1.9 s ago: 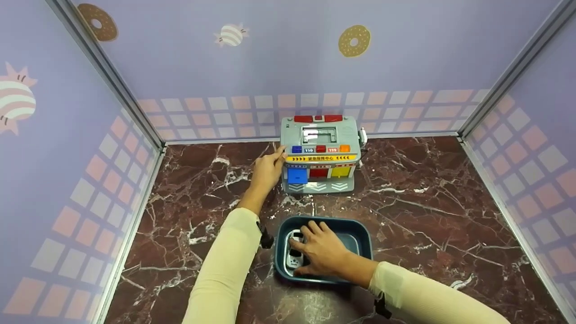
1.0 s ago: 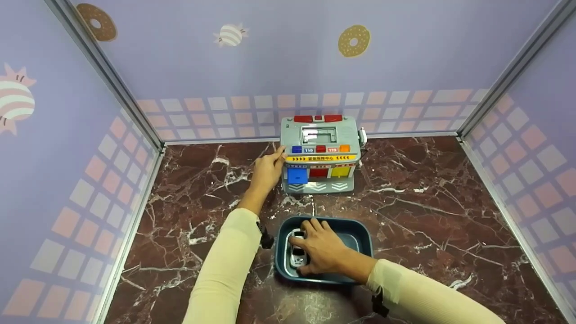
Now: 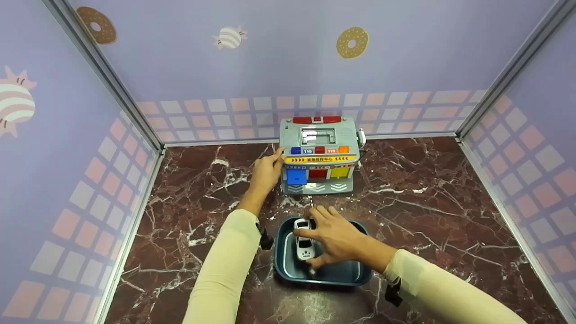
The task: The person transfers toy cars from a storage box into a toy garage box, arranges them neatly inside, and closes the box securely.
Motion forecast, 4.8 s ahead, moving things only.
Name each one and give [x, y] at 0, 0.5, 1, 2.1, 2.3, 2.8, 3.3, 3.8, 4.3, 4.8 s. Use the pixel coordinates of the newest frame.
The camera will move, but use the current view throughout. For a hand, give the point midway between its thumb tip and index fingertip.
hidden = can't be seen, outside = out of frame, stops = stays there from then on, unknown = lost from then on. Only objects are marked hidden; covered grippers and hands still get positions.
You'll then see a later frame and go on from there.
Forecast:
white toy police car: [304, 239] [309, 224] [313, 211] [315, 196] [313, 196] [307, 201] [303, 202] [299, 200] stops
right hand: [296, 244] [301, 228] [305, 213] [308, 197] [306, 196] [301, 201] [296, 202] [294, 197] stops

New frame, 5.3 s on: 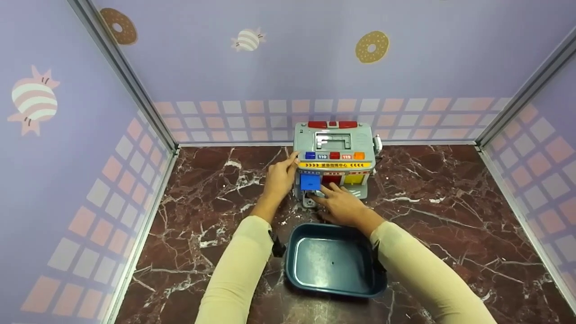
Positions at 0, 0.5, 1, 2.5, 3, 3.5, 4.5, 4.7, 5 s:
right hand: [310, 202] [310, 202] [312, 203] [313, 198] [313, 198] [317, 197] [304, 172] stops

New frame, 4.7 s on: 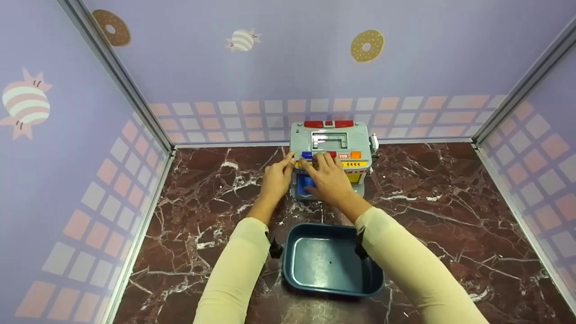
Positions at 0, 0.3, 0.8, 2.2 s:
right hand: [299, 171] [298, 171] [297, 169] [299, 159]

